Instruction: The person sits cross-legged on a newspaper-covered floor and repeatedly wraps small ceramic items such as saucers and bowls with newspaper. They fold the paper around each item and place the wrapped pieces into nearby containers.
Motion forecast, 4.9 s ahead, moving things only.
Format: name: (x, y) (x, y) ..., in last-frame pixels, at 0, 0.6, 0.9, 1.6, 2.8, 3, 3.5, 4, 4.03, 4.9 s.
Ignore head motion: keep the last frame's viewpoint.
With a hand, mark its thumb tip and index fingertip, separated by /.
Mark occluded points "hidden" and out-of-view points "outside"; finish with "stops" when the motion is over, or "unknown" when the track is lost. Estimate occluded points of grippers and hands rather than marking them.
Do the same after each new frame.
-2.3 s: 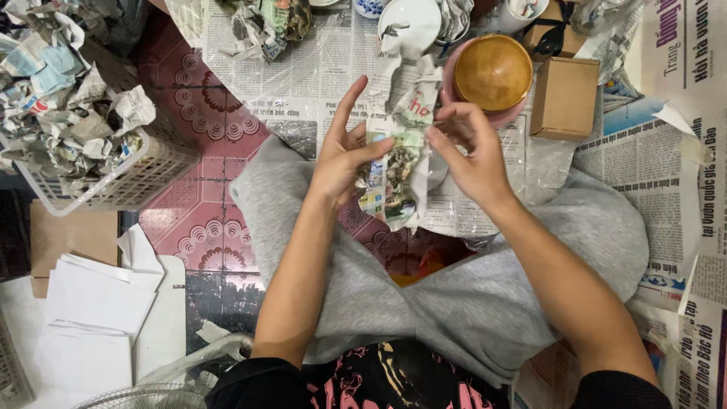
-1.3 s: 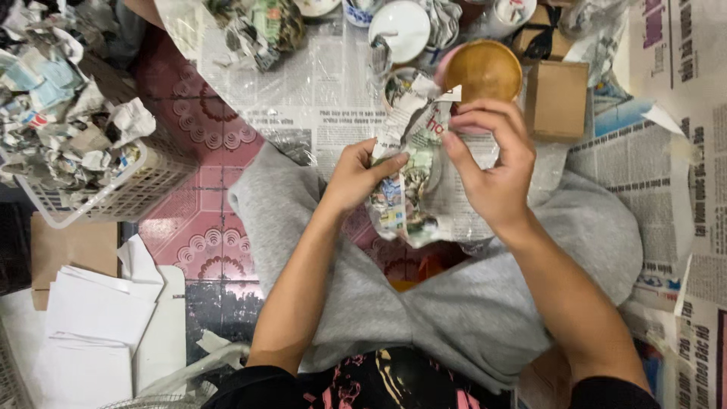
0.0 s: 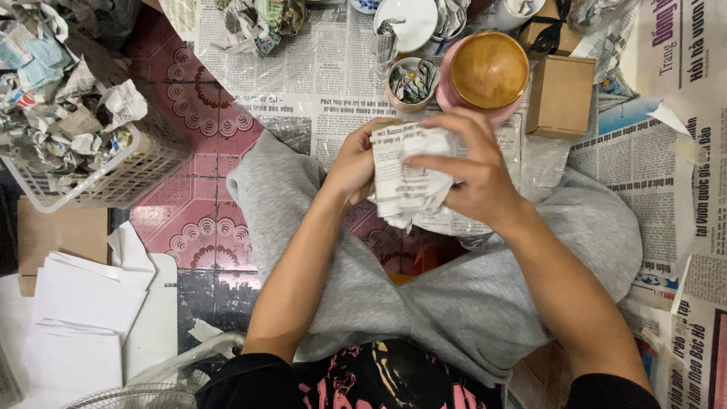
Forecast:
newspaper piece with olive-green patch: (409, 173) (405, 149) (407, 149) (425, 143) (425, 166) (428, 158) (420, 156) (409, 146) (409, 144) (420, 157)
left hand: (395, 141)/(404, 123) (402, 151)/(405, 101) (400, 156)/(402, 92) (409, 161)/(416, 127) (409, 144)/(424, 151) (419, 165)/(428, 135) (415, 164)/(414, 142) (414, 154)/(413, 135) (413, 155)/(412, 137) (420, 163)/(420, 144)
right hand: (416, 181)/(410, 162) (435, 173)/(412, 150) (423, 165)/(421, 145) (434, 158)/(433, 127) (452, 159)/(432, 142) (451, 153)/(437, 142) (447, 152)/(428, 144) (526, 328)/(535, 324) (525, 339)/(533, 336) (406, 327)/(401, 325)

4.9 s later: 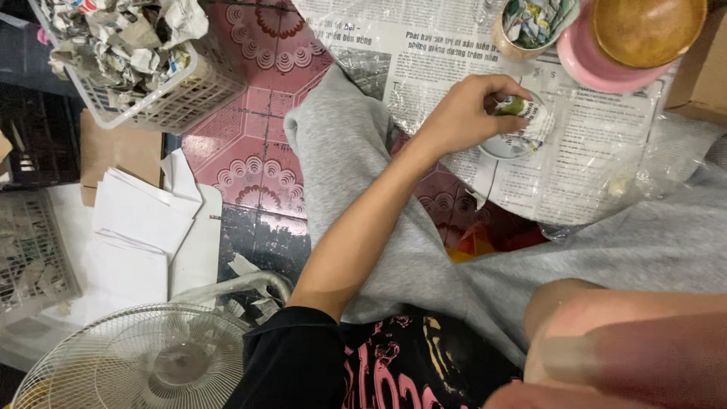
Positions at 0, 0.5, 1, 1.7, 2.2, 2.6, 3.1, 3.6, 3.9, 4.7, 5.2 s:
newspaper piece with olive-green patch: (524, 117) (523, 119) (530, 109) (505, 89) (499, 55) (526, 77) (540, 69) (574, 54) outside outside outside
small white saucer: (511, 131) (511, 131) (511, 131) (511, 131) (594, 72) (661, 3) outside stops
left hand: (522, 125)/(527, 100) (523, 132)/(525, 107) (527, 117)/(527, 95) (505, 91)/(496, 79) (501, 51)/(497, 47) (524, 75)/(525, 58) (527, 80)/(537, 50) (541, 66)/(547, 39) (550, 77)/(559, 48) (540, 91)/(546, 69) (477, 45)/(475, 21)
right hand: (532, 331)/(538, 331) (572, 321)/(582, 322) outside (564, 107)/(571, 91) (650, 76)/(649, 61) (709, 16)/(707, 14) (657, 18)/outside (607, 55)/(610, 18) outside outside (534, 45)/(531, 41)

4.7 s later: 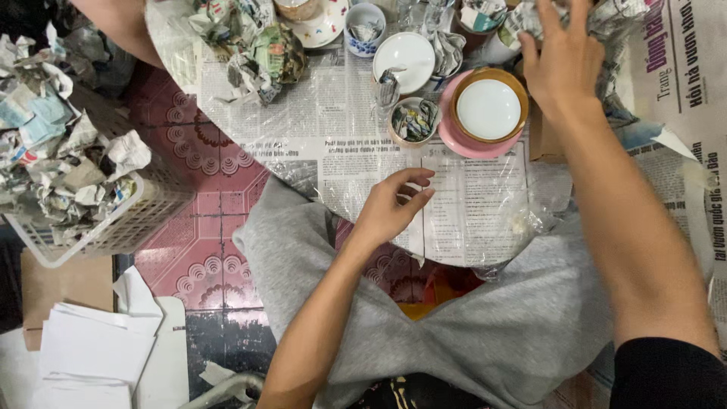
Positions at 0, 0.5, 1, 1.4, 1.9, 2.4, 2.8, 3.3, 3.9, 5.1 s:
green newspaper piece with red lettering: (276, 55) (276, 55) (273, 51) (269, 51) (381, 128) (427, 196) (421, 191) (414, 171) (421, 164) (415, 154)
left hand: (430, 192)/(430, 173) (373, 165)/(368, 146) (305, 92)/(266, 54) (296, 67)/(273, 17) (362, 142)/(345, 124) (406, 173)/(430, 176) (418, 177)/(428, 159) (362, 145)/(419, 148) (387, 151)/(417, 143) (404, 156)/(395, 137)
right hand: (529, 35)/outside (415, 160)/(411, 158) (376, 216)/(364, 185) (376, 212)/(366, 177) (382, 195)/(383, 152) (435, 199)/(437, 172) (434, 188)/(436, 159) (431, 194)/(434, 180) (420, 195)/(423, 186) (417, 201)/(420, 188)

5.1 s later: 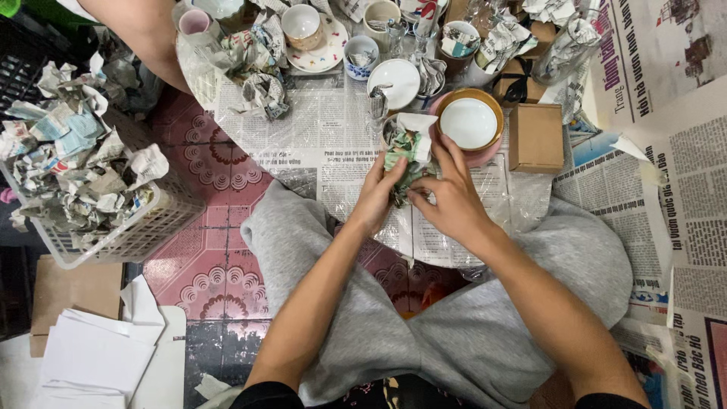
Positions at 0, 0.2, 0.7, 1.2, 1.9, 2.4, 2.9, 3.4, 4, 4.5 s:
green newspaper piece with red lettering: (409, 155) (403, 155) (399, 153) (408, 158) (406, 159) (416, 158) (414, 158) (416, 161) (402, 164) (398, 202)
small ceramic cup with white interior: hidden hidden hidden hidden hidden (398, 162) (405, 169) (419, 174) (408, 182) (435, 197)
left hand: (400, 159)/(393, 149) (389, 152)/(401, 149) (358, 143)/(384, 136) (379, 153)/(390, 147) (369, 148)/(399, 144) (352, 147)/(390, 147) (367, 150)/(392, 147) (369, 150)/(409, 156) (371, 149)/(404, 163) (393, 176)/(384, 155)
right hand: (411, 197)/(414, 186) (414, 184)/(418, 176) (454, 154)/(434, 153) (449, 158)/(449, 138) (416, 187)/(424, 169) (414, 219)/(413, 206) (413, 202)/(412, 170) (415, 205)/(409, 175) (434, 180)/(440, 163) (449, 189)/(450, 183)

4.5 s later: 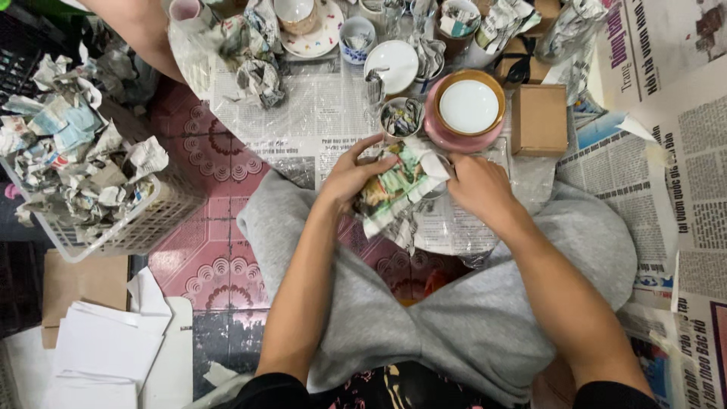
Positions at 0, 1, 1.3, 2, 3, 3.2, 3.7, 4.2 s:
green newspaper piece with red lettering: (398, 187) (391, 159) (411, 167) (433, 182) (413, 183) (421, 194) (423, 159) (414, 153)
left hand: (391, 161)/(382, 139) (375, 142)/(379, 129) (391, 153)/(394, 135) (380, 164)/(394, 159) (401, 168)/(406, 168) (407, 180)/(410, 179) (401, 161)/(379, 114) (395, 159)/(370, 112)
right hand: (450, 173)/(450, 167) (459, 146)/(451, 133) (428, 179)/(440, 142) (454, 176)/(452, 155) (443, 195)/(429, 177) (423, 195)/(416, 185) (438, 171)/(434, 149) (431, 176)/(430, 145)

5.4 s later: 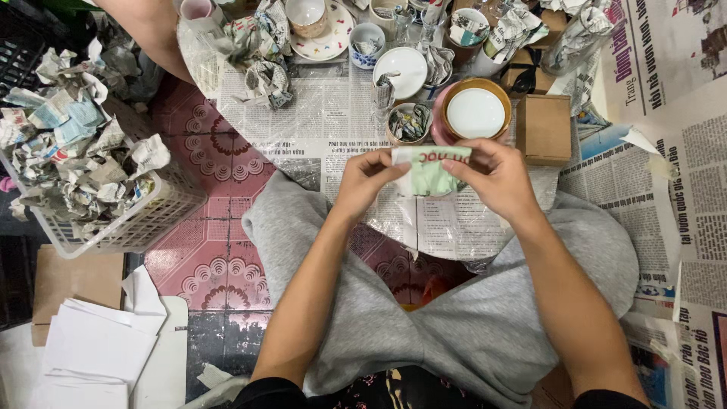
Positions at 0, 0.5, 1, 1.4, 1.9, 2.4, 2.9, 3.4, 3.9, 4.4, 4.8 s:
green newspaper piece with red lettering: (431, 169) (427, 174) (438, 178) (439, 188) (412, 182) (427, 171) (429, 172) (431, 173) (456, 124) (471, 107) (476, 94)
small ceramic cup with white interior: hidden hidden (434, 170) (434, 170) (434, 170) (434, 170) (434, 170) (434, 172) (456, 125) (470, 110) (473, 99)
left hand: (404, 170)/(397, 176) (410, 176)/(409, 152) (410, 189)/(419, 181) (420, 207)/(426, 205) (400, 157)/(421, 178) (407, 164)/(424, 176) (406, 177)/(412, 167) (410, 180)/(415, 166) (389, 156)/(397, 151) (400, 171)/(403, 162) (404, 171)/(405, 162)
right hand: (448, 165)/(449, 151) (445, 169)/(444, 152) (461, 177)/(447, 167) (454, 184)/(441, 166) (418, 201)/(414, 181) (435, 183)/(429, 175) (430, 186)/(424, 180) (442, 195)/(427, 183) (453, 152)/(452, 147) (468, 131)/(464, 121) (455, 134)/(467, 106)

